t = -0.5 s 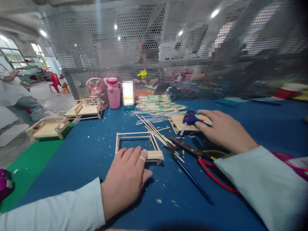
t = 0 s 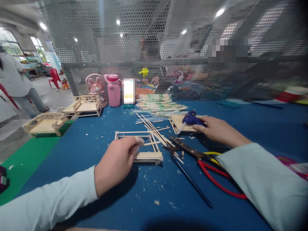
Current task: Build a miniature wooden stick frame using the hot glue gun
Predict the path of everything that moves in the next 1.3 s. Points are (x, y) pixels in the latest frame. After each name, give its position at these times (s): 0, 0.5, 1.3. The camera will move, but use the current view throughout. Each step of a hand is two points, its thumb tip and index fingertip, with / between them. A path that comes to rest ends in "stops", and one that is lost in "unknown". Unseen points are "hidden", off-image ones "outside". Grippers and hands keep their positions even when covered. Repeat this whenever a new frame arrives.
short wooden stick: (148, 144) (102, 137) (115, 150)
blue hot glue gun: (194, 120) (194, 119) (207, 112)
left hand: (136, 147)/(145, 146) (107, 140)/(110, 136) (122, 161)/(119, 159)
right hand: (193, 124)/(193, 119) (188, 126)/(195, 115) (199, 114)/(195, 112)

